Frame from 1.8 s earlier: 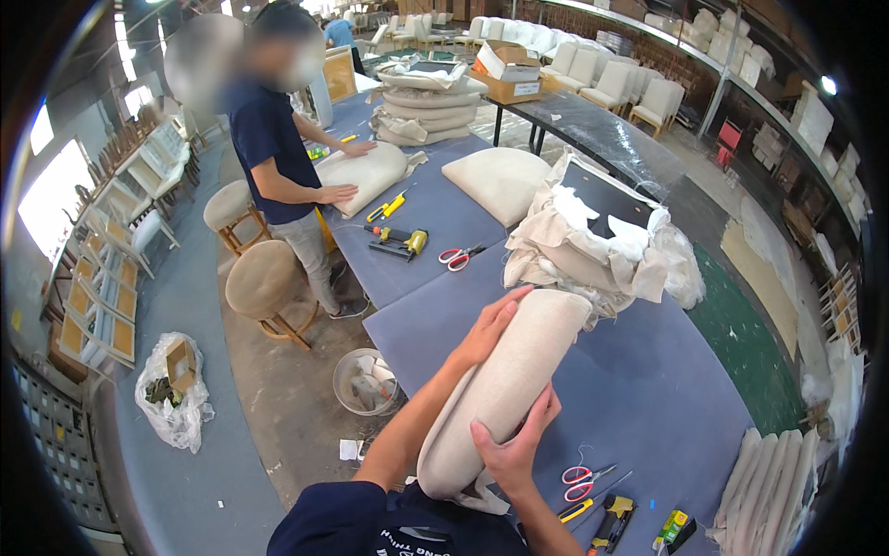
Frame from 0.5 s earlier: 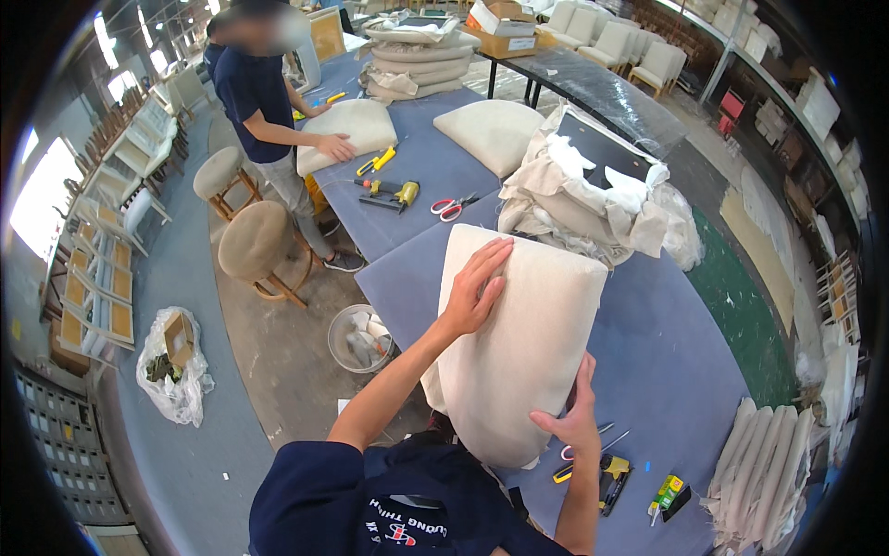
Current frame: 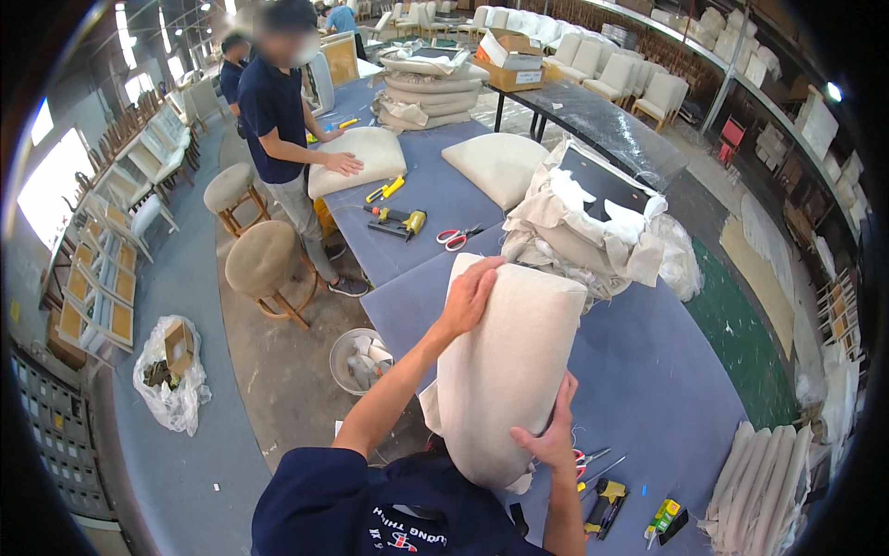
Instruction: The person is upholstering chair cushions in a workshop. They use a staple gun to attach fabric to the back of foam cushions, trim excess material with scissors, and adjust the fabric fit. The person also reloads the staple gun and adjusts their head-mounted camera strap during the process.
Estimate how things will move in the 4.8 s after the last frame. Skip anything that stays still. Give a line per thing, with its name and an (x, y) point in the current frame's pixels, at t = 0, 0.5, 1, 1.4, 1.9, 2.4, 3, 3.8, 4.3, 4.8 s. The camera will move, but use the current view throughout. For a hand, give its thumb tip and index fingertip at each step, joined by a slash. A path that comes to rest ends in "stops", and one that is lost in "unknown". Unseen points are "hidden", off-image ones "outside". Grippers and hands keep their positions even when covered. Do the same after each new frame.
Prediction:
beige upholstered seat cushion: (507, 367) (493, 366) (564, 360) (579, 409) (613, 404) (632, 387) (576, 394) (576, 404) (585, 401) (591, 428)
yellow and black staple gun: (606, 507) (606, 507) (606, 507) (606, 507) (606, 507) (606, 507) (606, 507) (606, 507) (603, 502) (701, 460)
left hand: (493, 273)/(502, 261) (505, 397)/(497, 313) (485, 438)/(521, 368) (651, 353)/(665, 329) (688, 363)/(686, 376) (677, 369)/(680, 373) (663, 386)/(685, 372) (664, 400)/(674, 392) (643, 414)/(689, 344) (649, 433)/(690, 367)
right hand: (508, 432)/(555, 364) (536, 358)/(582, 305) (640, 280)/(621, 279) (673, 351)/(656, 342) (679, 365)/(665, 365) (667, 359)/(669, 349) (678, 368)/(673, 359) (638, 460)/(641, 458) (586, 509)/(607, 502) (681, 471)/(684, 469)

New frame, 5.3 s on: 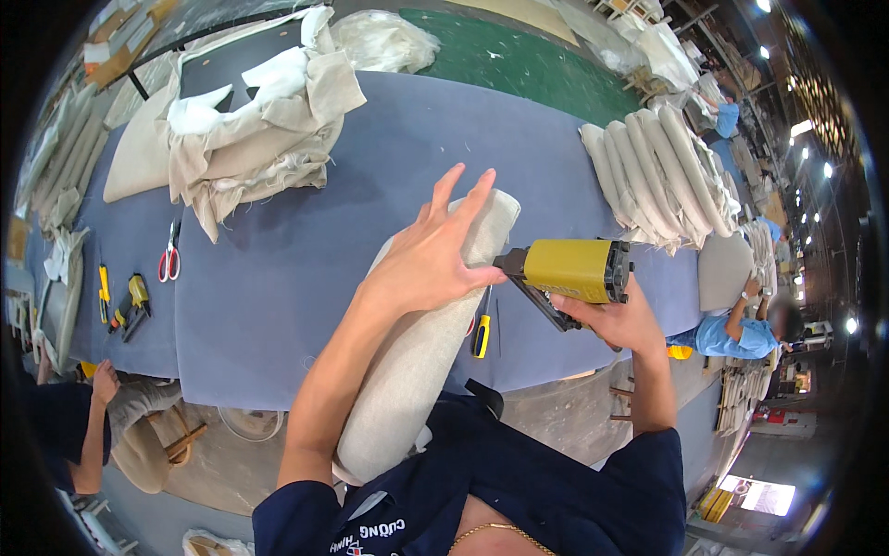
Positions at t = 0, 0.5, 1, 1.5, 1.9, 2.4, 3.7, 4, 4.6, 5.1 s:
beige upholstered seat cushion: (420, 342) (404, 338) (331, 322) (296, 288) (286, 292) (314, 230) (420, 266) (428, 280) (423, 260) (408, 223)
yellow and black staple gun: (569, 278) (559, 269) (544, 250) (527, 303) (519, 315) (519, 315) (519, 315) (519, 315) (518, 315) (521, 307)
left hand: (490, 280)/(488, 175) (483, 277)/(484, 178) (454, 316)/(469, 187) (311, 405)/(265, 314) (311, 361)/(258, 293) (278, 278)/(248, 254) (450, 290)/(423, 194) (479, 252)/(488, 174) (457, 281)/(419, 154) (425, 213)/(372, 135)
right hand: (552, 302)/(556, 266) (542, 304)/(555, 262) (522, 287)/(543, 275) (511, 307)/(520, 301) (394, 259)/(381, 269) (495, 242)/(495, 222) (393, 231)/(382, 214) (429, 263)/(458, 169) (489, 333)/(514, 313) (508, 316)/(520, 293)

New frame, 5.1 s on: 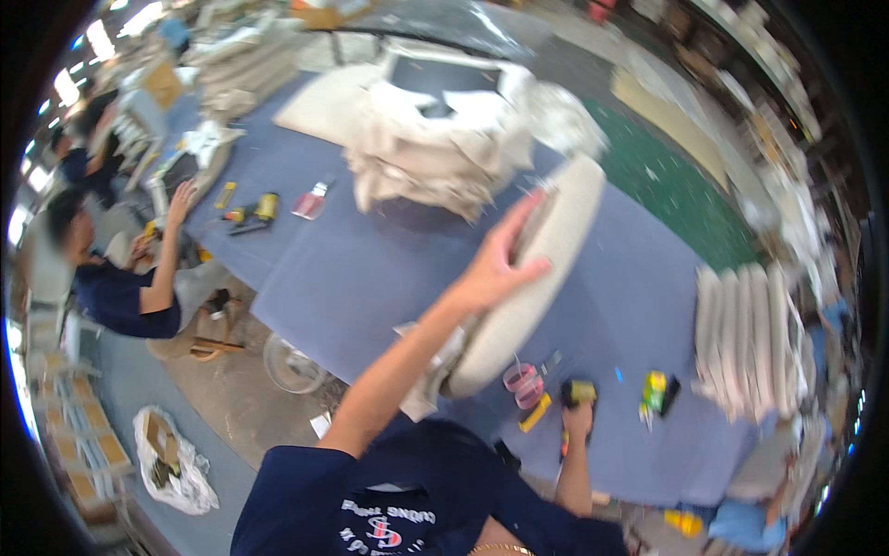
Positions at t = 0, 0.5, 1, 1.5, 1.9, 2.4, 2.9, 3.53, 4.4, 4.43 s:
beige upholstered seat cushion: (522, 286) (534, 315) (543, 312) (543, 304) (485, 302) (473, 268) (435, 224) stops
yellow and black staple gun: (578, 406) (654, 348) (641, 328) (646, 311) (624, 374) (583, 428) (546, 422) (603, 490) (556, 542) (567, 539)
strip of staples: hidden hidden hidden hidden hidden hidden (649, 418) (649, 418) (673, 398) (676, 393)
left hand: (550, 266)/(535, 193) (575, 307)/(570, 229) (577, 316)/(575, 235) (587, 309)/(581, 228) (486, 345)/(479, 243) (479, 338)/(442, 270) (520, 450)/(541, 412) (567, 481)/(564, 473) (673, 402)/(674, 399) (673, 396)/(674, 393)
right hand: (563, 409)/(583, 394) (637, 354)/(643, 344) (619, 353)/(641, 327) (635, 338)/(661, 308) (616, 370)/(619, 373) (575, 419)/(575, 426) (527, 431)/(533, 425) (586, 486)/(592, 489) (549, 537)/(550, 536) (561, 533)/(562, 531)

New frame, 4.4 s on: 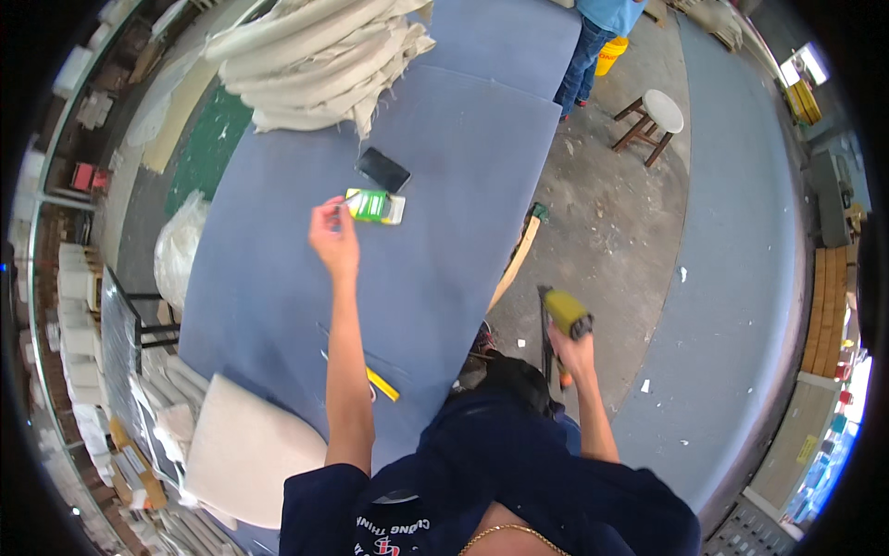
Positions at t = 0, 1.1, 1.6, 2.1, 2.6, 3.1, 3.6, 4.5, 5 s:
yellow and black staple gun: (564, 325) (325, 454) (277, 503) (254, 488) (263, 521) (262, 537) (263, 535) (272, 542) (286, 543)
strip of staples: (346, 200) (277, 460) (265, 502) hidden hidden hidden hidden hidden hidden
left hand: (349, 206)/(345, 205) (277, 474)/(271, 469) (263, 507)/(255, 498) (284, 511)/(279, 489) (263, 522)/(262, 497) (258, 532)/(268, 511) (263, 532)/(270, 512) (275, 550)/(273, 528) (295, 545)/(267, 539)
right hand: (552, 333)/(554, 326) (332, 450)/(306, 442) (266, 489)/(256, 491) (221, 481)/(222, 474) (255, 539)/(254, 529) outside/(258, 551) outside/(260, 549) outside/(272, 547) outside/(296, 553)

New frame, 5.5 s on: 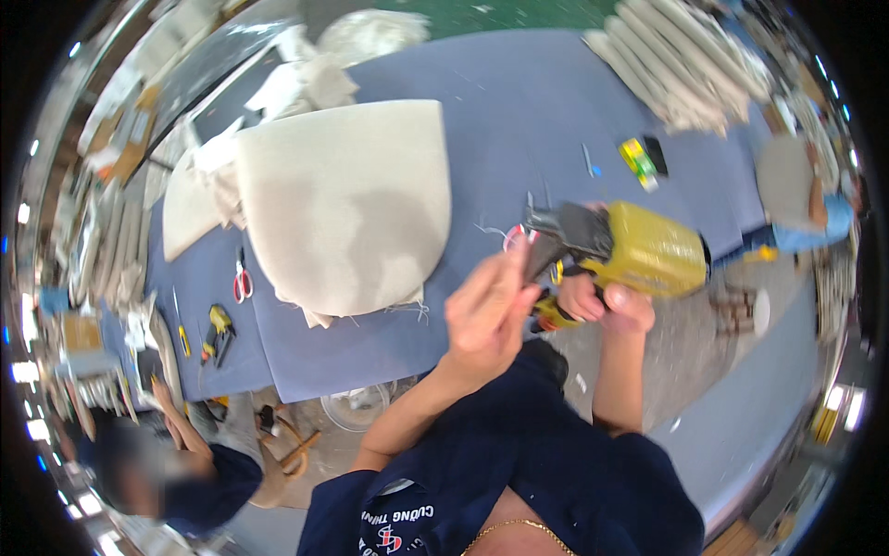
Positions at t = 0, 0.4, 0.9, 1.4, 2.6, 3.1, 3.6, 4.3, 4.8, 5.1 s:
beige upholstered seat cushion: (344, 206) (338, 193) (351, 203) (493, 181) (479, 188) (418, 212) (387, 266) (428, 290) stops
yellow and black staple gun: (611, 256) (623, 276) (612, 246) (655, 117) (632, 180) (620, 223) stops
left hand: (534, 283)/(522, 238) (282, 204)/(250, 212) (371, 232)/(315, 219) (534, 274)/(480, 225) (514, 293)/(457, 251) (457, 306)/(405, 281) (429, 384)/(390, 365) (440, 288)/(413, 264) (453, 277)/(429, 251) (453, 281)/(431, 252)
right hand: (610, 285)/(576, 199) (609, 281)/(627, 265) (599, 246)/(615, 238) (652, 158)/(647, 122) (625, 197)/(625, 181) (535, 249)/(525, 232) (487, 174)/(474, 175) (565, 272)/(565, 271) (526, 212)/(515, 205) (554, 189)/(548, 183)

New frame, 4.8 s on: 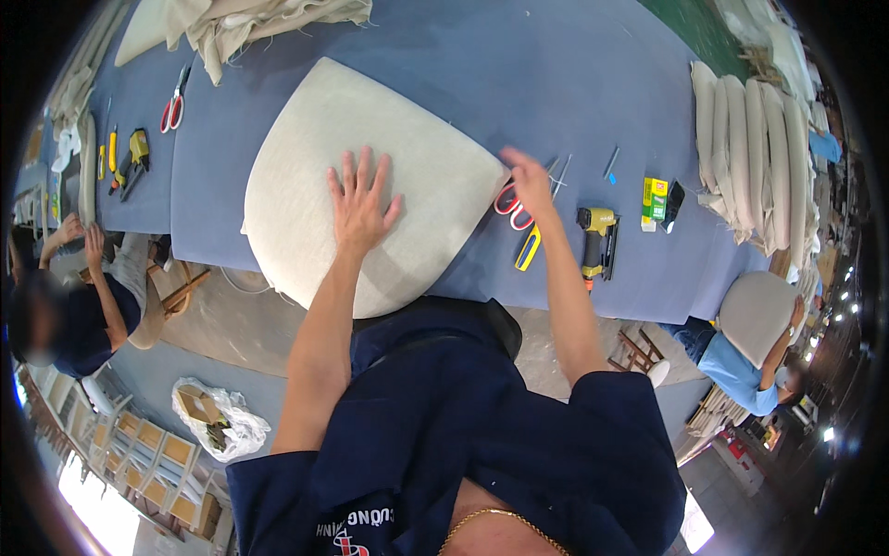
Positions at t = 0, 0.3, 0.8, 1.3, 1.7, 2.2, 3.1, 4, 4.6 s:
long thin metal needle: hidden hidden hidden (544, 233) (570, 248) (556, 198) (533, 195) (534, 213) (449, 204)
left hand: (398, 198)/(387, 157) (396, 201)/(388, 159) (386, 199)/(381, 158) (384, 197)/(380, 158) (414, 188)/(405, 146) (429, 164)/(429, 128) (429, 164)/(431, 127) (440, 167)/(431, 131) (329, 90)/(320, 68)
right hand: (516, 171)/(509, 155) (559, 165)/(557, 155) (550, 194)/(563, 188) (536, 225)/(542, 223) (554, 234)/(557, 233) (527, 185)/(525, 179) (513, 175)/(512, 166) (515, 191)/(515, 185) (448, 185)/(443, 181)

